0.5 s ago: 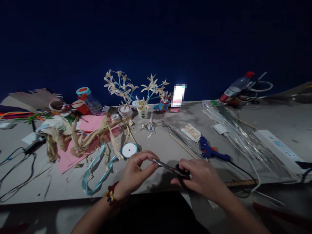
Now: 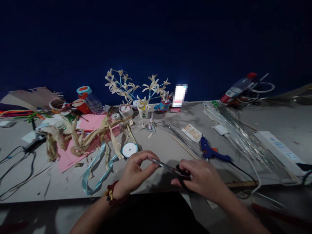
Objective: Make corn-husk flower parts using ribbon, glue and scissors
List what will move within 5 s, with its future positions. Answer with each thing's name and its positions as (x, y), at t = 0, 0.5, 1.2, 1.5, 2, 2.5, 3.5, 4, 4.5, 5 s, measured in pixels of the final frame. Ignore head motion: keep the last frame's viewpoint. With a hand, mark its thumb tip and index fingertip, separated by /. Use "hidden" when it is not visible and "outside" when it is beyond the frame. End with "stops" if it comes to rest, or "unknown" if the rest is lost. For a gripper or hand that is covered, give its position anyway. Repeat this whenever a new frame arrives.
black-handled scissors: (175, 171) (176, 171) (188, 162) (183, 162) (178, 157) (175, 172) (171, 175) (170, 173) (170, 174) (175, 170)
small corn-husk petal: (154, 161) (154, 161) (165, 167) (162, 169) (164, 172) (157, 159) (155, 158) (154, 157) (154, 157) (156, 159)
left hand: (159, 163)/(158, 165) (159, 164)/(158, 165) (162, 165)/(158, 166) (158, 164)/(158, 163) (165, 175)/(161, 176) (158, 161)/(156, 162) (157, 163)/(155, 162) stops
right hand: (171, 181)/(182, 175) (171, 179)/(182, 175) (169, 172)/(173, 161) (164, 171)/(169, 162) (162, 169)/(167, 159) (166, 178)/(175, 176) (163, 179)/(176, 180) (163, 179)/(175, 179) (163, 178)/(177, 181) (169, 175)/(182, 179)

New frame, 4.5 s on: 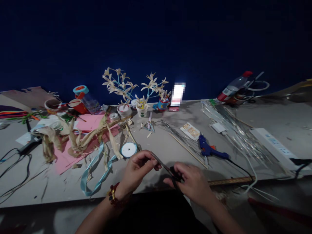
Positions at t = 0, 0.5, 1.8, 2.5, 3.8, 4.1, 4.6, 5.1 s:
small corn-husk petal: (154, 157) (156, 158) (159, 173) (156, 166) (150, 170) (161, 172) (159, 170) (156, 171)
left hand: (157, 160)/(155, 162) (157, 161)/(154, 164) (160, 171)/(159, 177) (152, 164)/(153, 169) (148, 168)/(151, 171) (153, 173)/(157, 178) (151, 173)/(155, 180) (150, 174)/(154, 180)
right hand: (163, 177)/(177, 180) (168, 173)/(182, 177) (161, 167)/(161, 170) (160, 164)/(159, 169) (167, 169)/(167, 175) (163, 171)/(162, 176) (165, 168)/(164, 171) (160, 170)/(159, 175)

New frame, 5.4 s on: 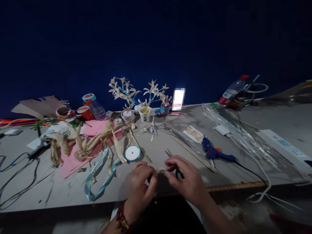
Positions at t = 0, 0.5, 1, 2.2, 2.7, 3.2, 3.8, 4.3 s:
left hand: (152, 173)/(156, 180) (150, 173)/(155, 179) (151, 174)/(155, 181) (155, 173)/(159, 179) (158, 173)/(163, 177) (153, 173)/(157, 179) (152, 172)/(156, 176) (153, 173)/(156, 169)
right hand: (169, 168)/(166, 165) (173, 165)/(170, 164) (171, 168)/(168, 167) (166, 174)/(165, 178) (167, 173)/(166, 177) (178, 165)/(176, 169) (177, 166)/(174, 167) (168, 169)/(170, 176)

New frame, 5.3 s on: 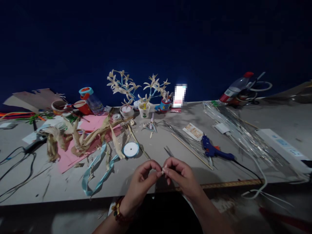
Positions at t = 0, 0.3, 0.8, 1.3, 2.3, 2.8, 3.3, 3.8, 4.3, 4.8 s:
small corn-husk petal: (162, 172) (164, 173) (166, 173) (168, 185) (163, 181) (155, 140) (152, 140) stops
small corn-husk petal: (151, 135) (151, 135) (151, 135) (151, 135) (151, 135) (151, 135) (151, 136) (151, 133) (153, 148) (158, 151)
left hand: (160, 172)/(159, 174) (161, 175)/(159, 178) (162, 174)/(161, 176) (165, 184)/(160, 186) (161, 180)/(159, 183) (143, 163)/(147, 161) (141, 158)/(144, 161) (144, 151)/(145, 152) (153, 149)/(152, 153) (154, 151)/(155, 156)
right hand: (162, 167)/(166, 173) (164, 168)/(168, 173) (166, 167)/(168, 174) (165, 184)/(168, 184) (165, 181)/(164, 181) (158, 140)/(157, 141) (152, 133)/(153, 133) (149, 132)/(151, 134) (155, 149)/(155, 148) (163, 153)/(160, 155)

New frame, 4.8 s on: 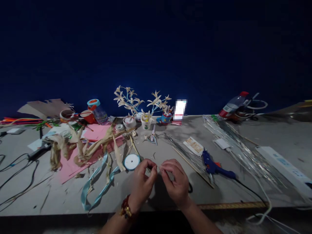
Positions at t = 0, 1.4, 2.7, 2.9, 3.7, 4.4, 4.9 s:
small corn-husk petal: (158, 168) (166, 170) (162, 172) (162, 169) (162, 171) (162, 171) (156, 150)
left hand: (155, 167)/(155, 171) (159, 172)/(161, 172) (157, 174)/(159, 181) (155, 174)/(158, 182) (156, 171)/(154, 180) (160, 173)/(158, 178) (153, 173)/(153, 178)
right hand: (164, 170)/(161, 172) (173, 171)/(171, 173) (166, 170)/(164, 174) (175, 166)/(174, 167) (170, 174)/(164, 162) (162, 166)/(164, 171) (153, 148)/(156, 152)

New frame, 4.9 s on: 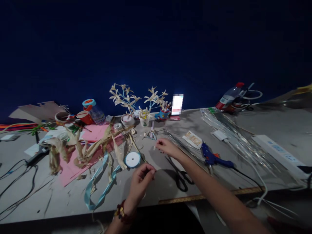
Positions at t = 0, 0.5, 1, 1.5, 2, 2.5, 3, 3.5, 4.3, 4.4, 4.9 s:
small corn-husk petal: (156, 146) (148, 144) stops
long corn-husk strip: (118, 154) (118, 154) (118, 154) (118, 154) (118, 154) (118, 154) (118, 154) (117, 152) (139, 161) (139, 162) (149, 168)
left hand: (155, 169)/(154, 173) (147, 169)/(148, 172) (146, 169)/(149, 171) (146, 169)/(150, 170) (166, 203)/(171, 196) (172, 201)/(177, 201) (120, 164)/(121, 161) (119, 155)/(114, 148) (144, 168)/(143, 169) (145, 169)/(144, 168) (151, 170)/(149, 175)
right hand: (153, 145)/(156, 148) (150, 141)/(149, 142) (150, 145)/(148, 145) (157, 142)/(155, 143) (155, 205)/(146, 180) (165, 180)/(164, 180) (174, 172)/(172, 176) (175, 171)/(174, 176) (147, 176)/(149, 173) (148, 173)/(150, 176) (152, 172)/(156, 177)

